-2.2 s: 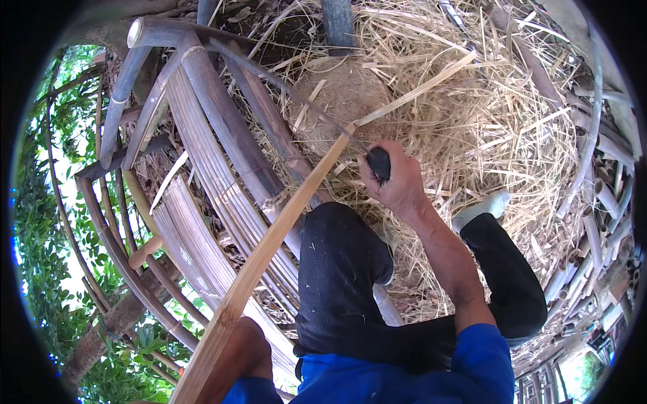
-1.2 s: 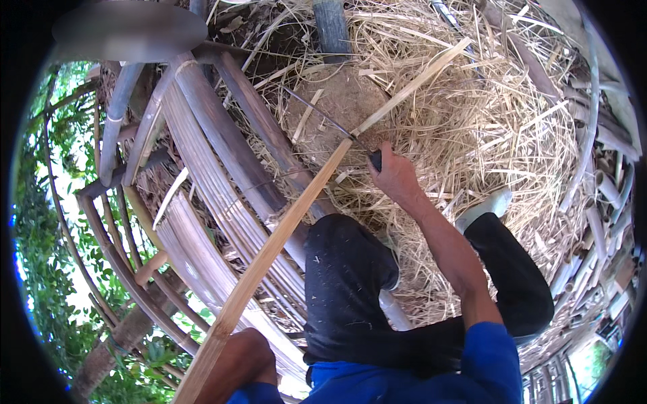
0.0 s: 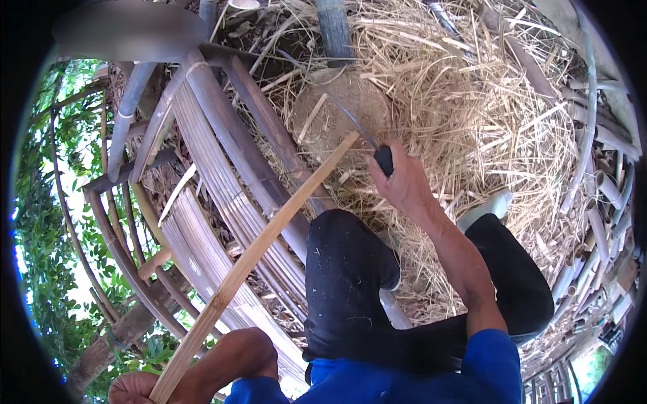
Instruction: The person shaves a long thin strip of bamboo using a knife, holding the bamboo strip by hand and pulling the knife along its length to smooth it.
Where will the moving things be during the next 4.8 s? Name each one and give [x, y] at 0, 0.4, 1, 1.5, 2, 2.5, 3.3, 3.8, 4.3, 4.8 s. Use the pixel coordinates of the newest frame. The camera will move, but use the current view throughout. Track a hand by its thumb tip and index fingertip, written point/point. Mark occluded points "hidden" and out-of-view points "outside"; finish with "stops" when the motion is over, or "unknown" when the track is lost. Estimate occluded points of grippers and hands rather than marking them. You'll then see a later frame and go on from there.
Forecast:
long thin bamboo strip: [253, 255] [255, 261] [260, 252] [259, 253] [256, 255] [257, 256] [153, 320] outside [196, 397] [199, 355]
long knife with black handle: [361, 129] [336, 148] [352, 146] [347, 134] [347, 151] [360, 134] [350, 158] [181, 369] [200, 336] [253, 256]
right hand: [369, 166]/[384, 154] [360, 180]/[375, 165] [365, 169]/[377, 158] [372, 174]/[385, 164] [373, 173]/[386, 162] [376, 164]/[387, 156] [376, 210]/[387, 195] [272, 388]/[269, 384] [294, 345]/[295, 339] [312, 289]/[319, 282]

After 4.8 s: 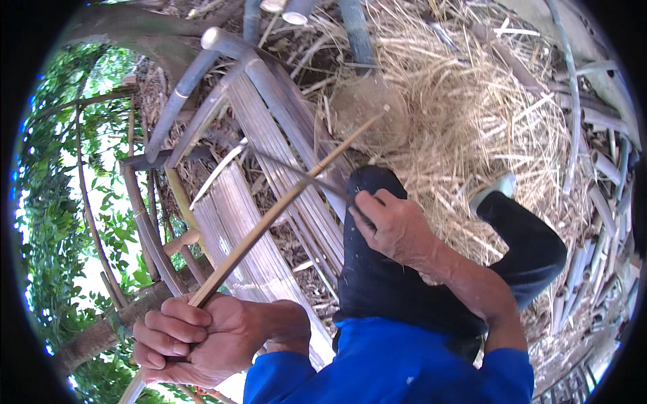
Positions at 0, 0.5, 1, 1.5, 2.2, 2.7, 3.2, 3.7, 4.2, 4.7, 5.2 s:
long thin bamboo strip: [263, 226] [267, 201] [236, 228] [254, 269] [254, 256] [260, 229] [267, 211] [233, 232] [245, 231] [249, 219] [205, 260]
long knife with black handle: [311, 180] [385, 131] [389, 129] [236, 280] [292, 191] [353, 150] [381, 142] [378, 132] [279, 175] [388, 130] [391, 138]
left hand: [143, 383]/[156, 361] [120, 352]/[136, 337] [119, 367]/[131, 347] outside/[171, 372] outside/[166, 366] [149, 392]/[153, 352] [122, 369]/[133, 338] [120, 368]/[98, 323] [131, 375]/[111, 339] [124, 358]/[111, 328] [136, 373]/[129, 332]
right hand: [357, 211]/[364, 202] [396, 157]/[399, 147] [406, 163]/[411, 152] [342, 289]/[339, 276] [353, 245]/[354, 234] [378, 196]/[385, 188] [399, 166]/[401, 159] [404, 170]/[410, 160] [352, 216]/[351, 206] [411, 166]/[414, 158] [410, 169]/[413, 158]

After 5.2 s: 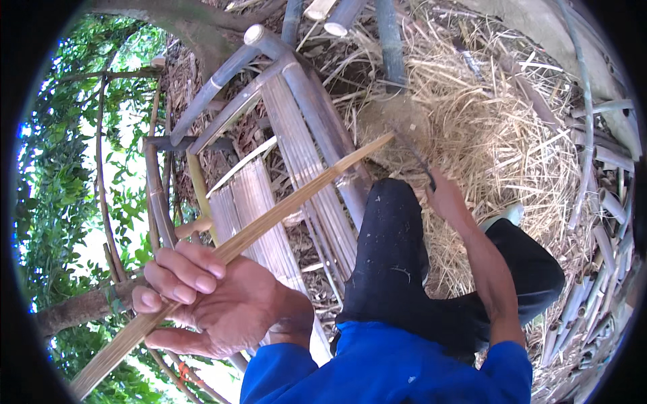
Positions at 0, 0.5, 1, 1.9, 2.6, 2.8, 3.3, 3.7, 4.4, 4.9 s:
long thin bamboo strip: [245, 238] [275, 243] [294, 215] [263, 4] [337, 133] [374, 173] [394, 177] [460, 152] [433, 161] [454, 182]
long knife with black handle: [414, 157] [288, 222] [341, 185] [460, 117] [448, 136] [375, 212] [427, 136] [577, 38] [404, 219] [425, 203]
left hand: [145, 342]/[149, 298] [173, 376]/[182, 328] [160, 370]/[171, 326] [343, 69]/[328, 44] [350, 212]/[346, 163] [370, 233]/[374, 195] [367, 265]/[374, 237] [352, 299]/[355, 285] [368, 285]/[377, 258] [370, 289]/[376, 260]
right hand: [429, 188]/[433, 178] [366, 259]/[363, 246] [392, 221]/[398, 211] [476, 158]/[485, 159] [467, 221]/[497, 199] [408, 268]/[460, 240] [458, 222]/[509, 209] [596, 96]/[590, 109] [427, 260]/[469, 232] [443, 246]/[479, 234]

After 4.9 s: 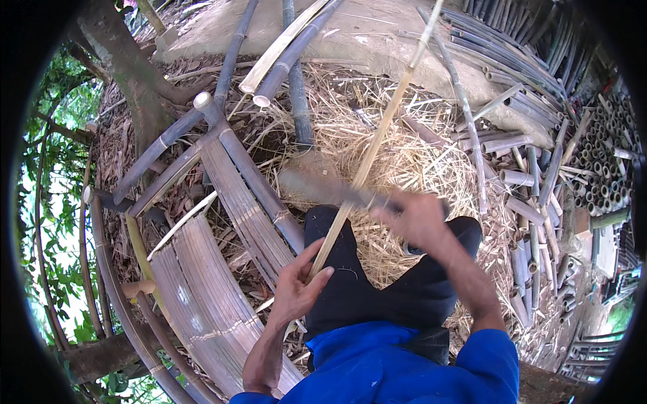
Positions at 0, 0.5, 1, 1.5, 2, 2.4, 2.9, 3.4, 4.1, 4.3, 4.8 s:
long thin bamboo strip: [364, 170] [363, 183] [336, 199] [346, 181] [355, 184] [375, 215] [289, 205] [271, 242] [292, 272] [305, 281] [309, 276]
long knife with black handle: [349, 194] [412, 107] [325, 247] [343, 205] [366, 157] [419, 146] [402, 155] [329, 208] [342, 214] [343, 228] [276, 288]
left hand: [330, 269]/[326, 248] [326, 290]/[324, 271] [327, 249]/[325, 227] [324, 274]/[324, 251] [300, 317]/[305, 298] [311, 323]/[314, 306] [333, 309]/[313, 280] unknown
right hand: [371, 216]/[394, 206] [428, 128]/[445, 143] [348, 252]/[371, 244] [366, 216]/[389, 211] [391, 173]/[405, 175] [395, 156]/[397, 170] [386, 139]/[381, 157] [357, 244]/[357, 229] [375, 254]/[368, 230] [365, 254]/[359, 230] [342, 289]/[344, 284]

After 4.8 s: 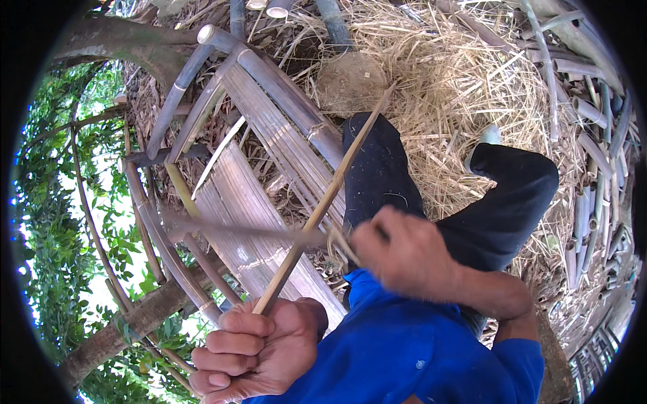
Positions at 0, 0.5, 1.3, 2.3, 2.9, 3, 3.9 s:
long thin bamboo strip: [308, 230] [324, 203] [334, 198] [334, 210] [341, 189] stops
long knife with black handle: [283, 235] [309, 190] [396, 99] [321, 201] [339, 155] [371, 127] [336, 173]
left hand: outside/[234, 379] [225, 399]/[248, 372] outside/[236, 399] outside/[256, 392] outside/[267, 388] outside/[269, 385] outside/[273, 372]
right hand: [367, 234]/[370, 228] [384, 206]/[386, 198] [422, 125]/[424, 122] [390, 228]/[394, 220] [400, 184]/[403, 175] [412, 155]/[413, 148] [400, 190]/[400, 184]

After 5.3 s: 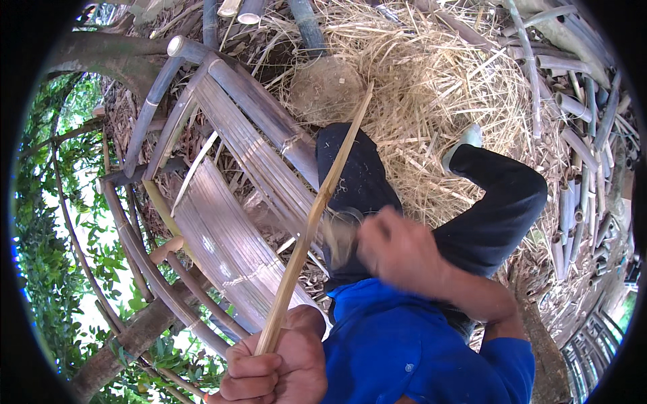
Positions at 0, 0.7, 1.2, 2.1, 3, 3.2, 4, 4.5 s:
long thin bamboo strip: [311, 224] [320, 213] [321, 204] [317, 223] [337, 215] [329, 209] [263, 176] [269, 145]
long knife with black handle: [313, 230] [404, 135] [343, 144] [341, 204] [358, 141] [367, 124] [379, 113] [331, 91]
left hand: outside outside outside outside outside outside [85, 365]/[108, 342] [118, 358]/[130, 274]
right hand: [362, 240]/[371, 237] [411, 150]/[412, 143] [386, 170]/[386, 159] [381, 225]/[390, 219] [398, 183]/[400, 172] [398, 147]/[399, 138] [411, 145]/[425, 139] [371, 123]/[378, 108]

